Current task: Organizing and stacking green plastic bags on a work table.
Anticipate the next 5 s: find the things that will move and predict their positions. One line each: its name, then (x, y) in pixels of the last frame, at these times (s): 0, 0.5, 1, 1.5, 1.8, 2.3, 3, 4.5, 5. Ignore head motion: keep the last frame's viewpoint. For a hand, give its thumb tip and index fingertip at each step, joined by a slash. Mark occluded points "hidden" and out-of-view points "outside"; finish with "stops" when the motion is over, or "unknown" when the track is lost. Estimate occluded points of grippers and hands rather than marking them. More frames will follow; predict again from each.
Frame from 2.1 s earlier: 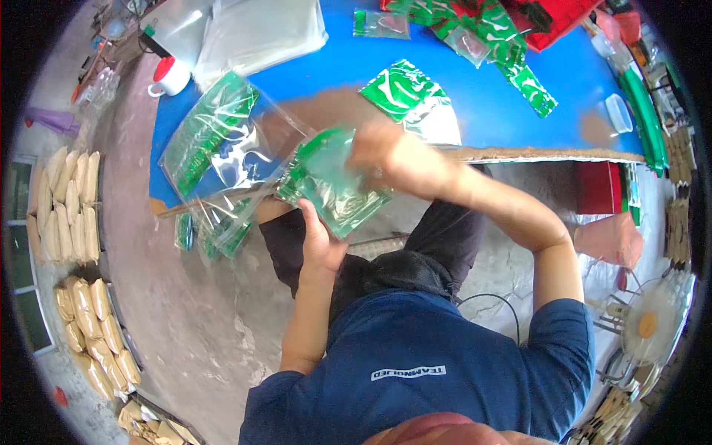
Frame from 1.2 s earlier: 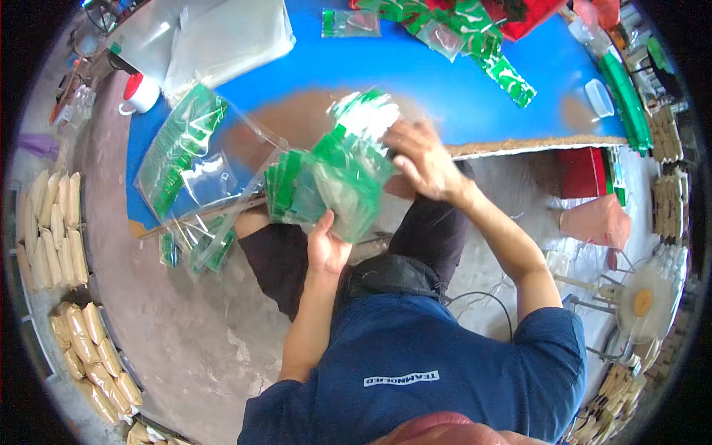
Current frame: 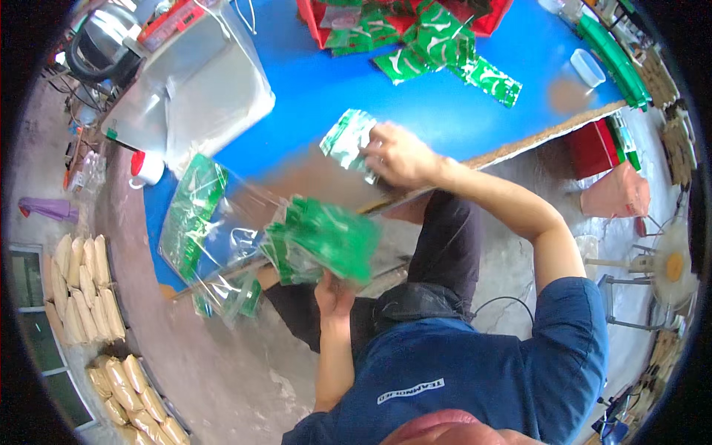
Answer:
stack of green plastic bags: (323, 239) (324, 229) (334, 221) (332, 200) (307, 154) (328, 159) (337, 163) (327, 224) (333, 240)
loose pile of green plastic bags: (441, 39) (441, 39) (441, 39) (441, 39) (441, 39) (441, 39) (441, 39) (421, 84) (409, 86)
small green and clear bag: (352, 142) (361, 133) (381, 201) hidden hidden hidden hidden hidden hidden
left hand: (322, 267)/(332, 246) (331, 255)/(335, 235) (330, 259)/(341, 236) (333, 236)/(333, 209) (334, 184)/(322, 164) (343, 197)/(300, 161) (357, 199)/(321, 153) (316, 258)/(326, 231) (328, 272)/(338, 245)
right hand: (368, 164)/(364, 151) (383, 187)/(374, 147) (391, 202)/(388, 193) (406, 188)/(397, 193) (359, 192)/(358, 116) (355, 191)/(354, 134) (359, 196)/(353, 139) (384, 104)/(403, 95) (410, 93)/(429, 68)

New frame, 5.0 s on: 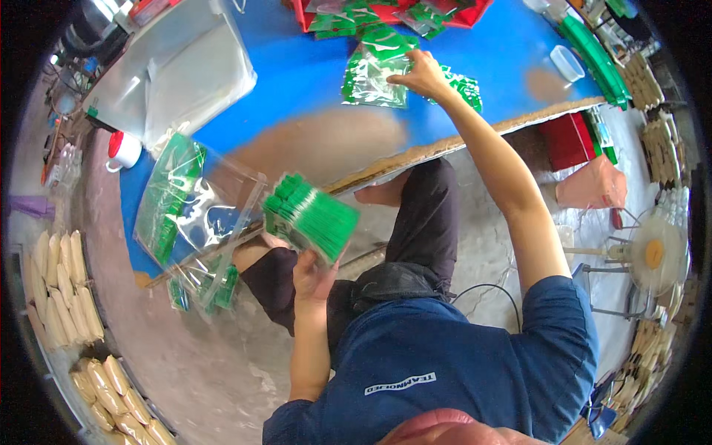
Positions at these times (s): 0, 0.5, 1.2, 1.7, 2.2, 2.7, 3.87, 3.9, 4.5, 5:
stack of green plastic bags: (310, 219) (308, 215) (269, 157) (290, 135) (291, 140) (282, 165) (315, 143) (320, 136) (307, 138) (225, 178)
loose pile of green plastic bags: (389, 69) (411, 68) stops
left hand: (307, 252)/(315, 225) (297, 251)/(311, 219) (317, 201)/(289, 169) (310, 163)/(251, 116) (314, 168)/(282, 124) (303, 202)/(288, 160) (249, 212)/(205, 191) (250, 205)/(205, 183) (199, 236)/(193, 229) (229, 179)/(217, 176)
right hand: (390, 76)/(410, 52) (379, 111)/(392, 94) (326, 192)/(311, 100) (311, 172)/(305, 100) (319, 181)/(307, 111) (324, 191)/(326, 159) (324, 184)/(341, 111) (326, 170)/(351, 104) (317, 155)/(338, 92) (222, 182)/(232, 156)

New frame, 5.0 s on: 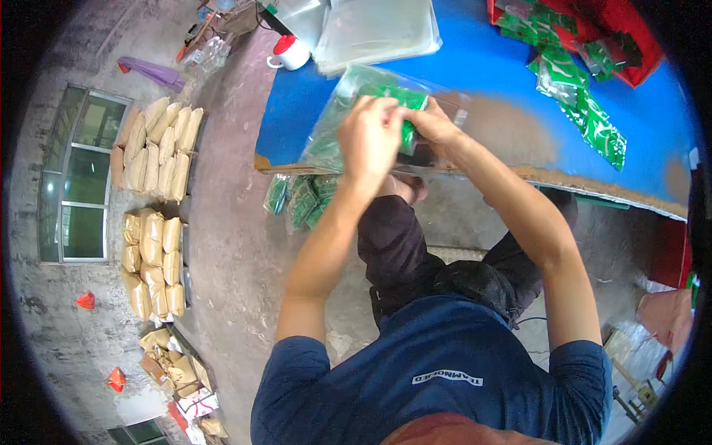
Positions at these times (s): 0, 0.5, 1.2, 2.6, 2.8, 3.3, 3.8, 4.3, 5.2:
stack of green plastic bags: (395, 111) (397, 109) (387, 128) hidden hidden hidden hidden hidden hidden
large clear bag holding green bags: (362, 120) (396, 128) (394, 131) (322, 116) (321, 124) stops
stack of green plastic bags: hidden hidden hidden hidden hidden (428, 162) (456, 169) (444, 166) (414, 173)
loose pile of green plastic bags: (576, 102) (576, 102) (576, 102) (526, 114) stops
left hand: (406, 110)/(396, 102) (331, 102)/(333, 96) (355, 126)/(345, 93) (316, 141)/(328, 104) (408, 168)/(410, 155) (438, 177)/(436, 168) (450, 196)/(448, 183) (410, 175)/(440, 172) (414, 193)/(413, 178)
right hand: (393, 112)/(407, 98) (391, 101)/(437, 95) (394, 145)/(424, 112) (490, 114)/(503, 85) (494, 116)/(498, 109) (483, 139)/(495, 124) (512, 78)/(505, 56) (473, 172)/(466, 161) (457, 128)/(469, 107)

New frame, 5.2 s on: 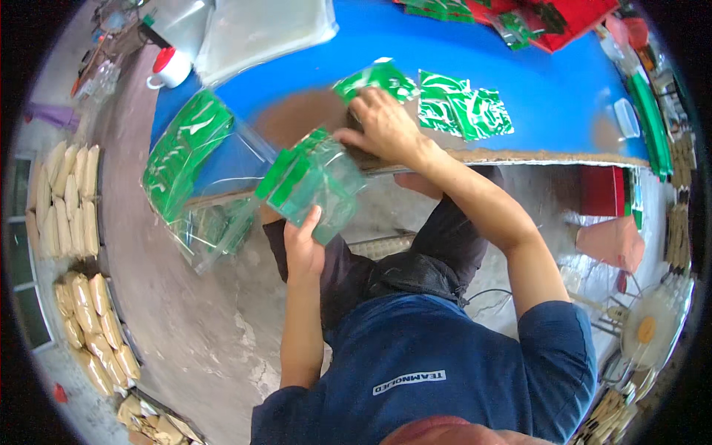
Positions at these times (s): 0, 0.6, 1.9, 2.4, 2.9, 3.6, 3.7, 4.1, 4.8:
stack of green plastic bags: (311, 184) (347, 177) (360, 108) (360, 118) (350, 99) (334, 193) (333, 192) (337, 180) (338, 184)
handful of green plastic bags: (523, 24) (523, 24) (523, 24) (519, 34) (478, 48) (440, 86) stops
left hand: (317, 206)/(311, 188) (348, 201)/(348, 183) (368, 135)/(361, 128) (363, 140)/(350, 128) (357, 120)/(346, 111) (338, 215)/(334, 192) (336, 211)/(337, 191) (328, 193)/(342, 175) (343, 207)/(338, 184)
right hand: (350, 124)/(361, 97) (428, 131)/(448, 121) (502, 33)/(514, 35) (529, 22)/(535, 33) (479, 50)/(477, 50) (407, 161)/(410, 123) (406, 169)/(403, 138) (383, 198)/(372, 181) (443, 66)/(442, 57)

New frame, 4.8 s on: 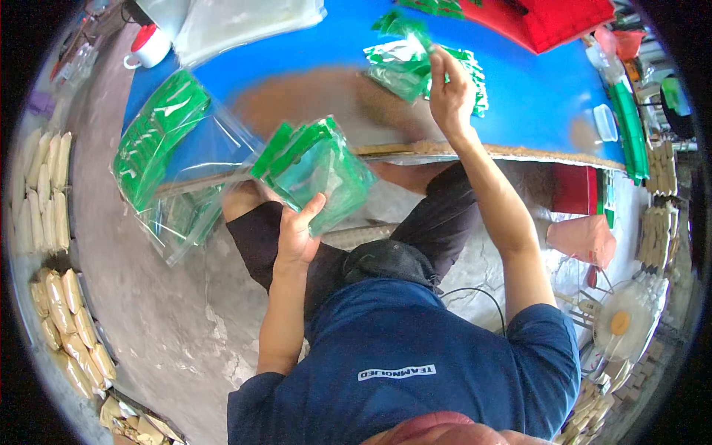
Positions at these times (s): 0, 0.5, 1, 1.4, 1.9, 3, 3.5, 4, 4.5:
stack of green plastic bags: (315, 172) (324, 159) (296, 183) (303, 171) (293, 172) (323, 180) (305, 160) (290, 192) (339, 209)
left hand: (320, 196)/(315, 172) (339, 192)/(332, 160) (302, 212)/(295, 184) (312, 200)/(302, 176) (297, 206)/(304, 181) (321, 215)/(325, 186) (303, 193)/(308, 170) (297, 231)/(291, 185) (332, 246)/(330, 200)
right hand: (430, 58)/(428, 50) (398, 109)/(395, 120) (365, 130)/(370, 103) (347, 144)/(332, 137) (318, 126)/(316, 113) (439, 99)/(437, 79) (399, 110)/(414, 82) (381, 132)/(373, 119) (361, 164)/(361, 168)

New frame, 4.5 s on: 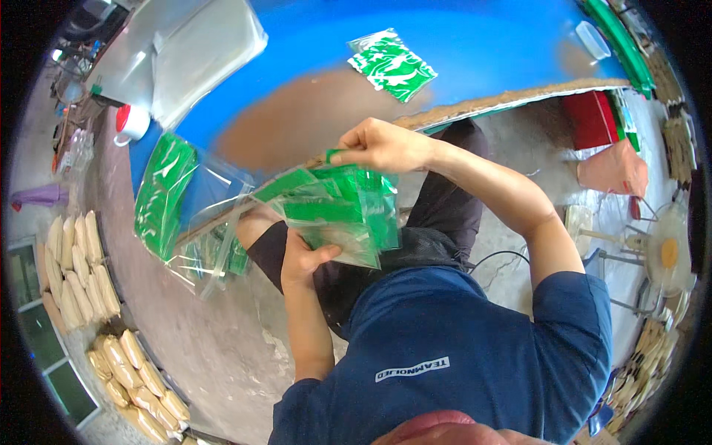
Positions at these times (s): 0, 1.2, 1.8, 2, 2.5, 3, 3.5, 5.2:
stack of green plastic bags: (334, 211) (312, 170) (294, 107) (283, 104) (292, 114) (290, 140) (316, 157) (306, 176)
left hand: (336, 249)/(327, 205) (320, 197)/(316, 177) (315, 144)/(281, 106) (306, 133)/(263, 95) (308, 138)/(278, 106) (291, 163)/(264, 136) (296, 167)/(290, 136) (316, 194)/(261, 182)
right hand: (339, 163)/(344, 167) (354, 125)/(341, 119) (320, 142)/(316, 67) (311, 133)/(309, 59) (313, 140)/(307, 91) (321, 131)/(288, 51) (329, 155)/(324, 127) outside

